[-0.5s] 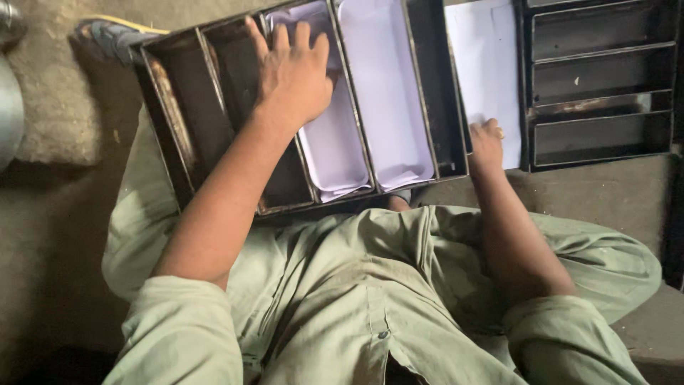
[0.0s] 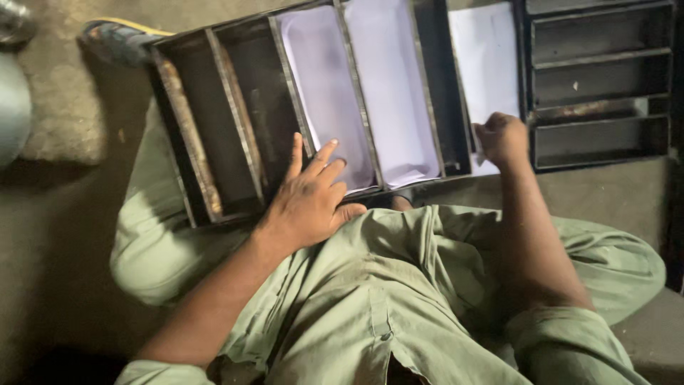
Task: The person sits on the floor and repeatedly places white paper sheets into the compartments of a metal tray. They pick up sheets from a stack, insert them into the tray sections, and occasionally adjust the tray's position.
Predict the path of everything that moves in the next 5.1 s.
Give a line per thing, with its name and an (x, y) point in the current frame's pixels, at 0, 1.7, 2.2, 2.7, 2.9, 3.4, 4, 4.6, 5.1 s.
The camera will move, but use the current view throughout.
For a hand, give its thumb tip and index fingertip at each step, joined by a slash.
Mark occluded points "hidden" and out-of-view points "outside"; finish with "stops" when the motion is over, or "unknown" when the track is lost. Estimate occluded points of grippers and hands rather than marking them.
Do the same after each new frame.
white paper sheet: (486, 86) (292, 129) (281, 131) (268, 133) (262, 133) (268, 117) (285, 120) (282, 122) (273, 118)
left hand: (366, 210)/(336, 193) (259, 25)/(258, 17) unknown
right hand: (473, 128)/(483, 134) (336, 163)/(345, 103) (310, 226)/(298, 180) (320, 193)/(295, 169) (333, 200)/(291, 186) (295, 233)/(303, 192) (289, 231)/(277, 195) (282, 236)/(264, 194) (481, 150)/(464, 130)

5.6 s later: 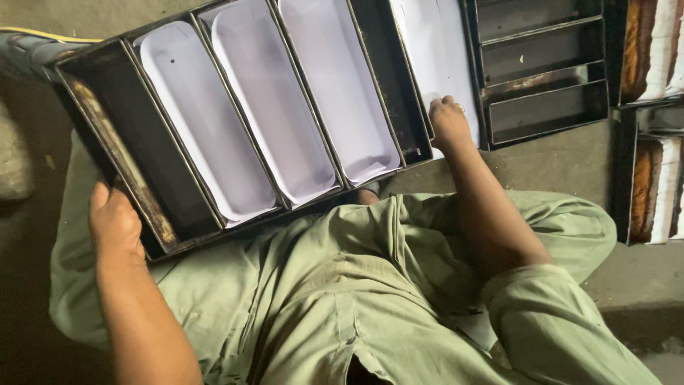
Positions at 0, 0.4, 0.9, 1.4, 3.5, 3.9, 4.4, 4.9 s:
black metal tray with four compartments: (244, 107) (265, 106) (239, 110) stops
white paper sheet: (438, 64) (442, 46) (307, 136) (232, 177) (198, 147) (163, 157) (164, 140) (181, 152)
left hand: (124, 179)/(123, 166) (147, 188)/(137, 173) (242, 111)/(224, 71) (142, 124)/(139, 96) (105, 79)/(95, 39) (191, 234)/(181, 239) (188, 191)/(181, 192) (170, 111)/(146, 69)
right hand: (430, 128)/(430, 114) (445, 100)/(450, 105) (287, 231)/(280, 219) (242, 115)/(236, 98) (273, 218)/(244, 171) (228, 213)/(202, 217) (226, 260)/(213, 219) (220, 267)/(191, 230)

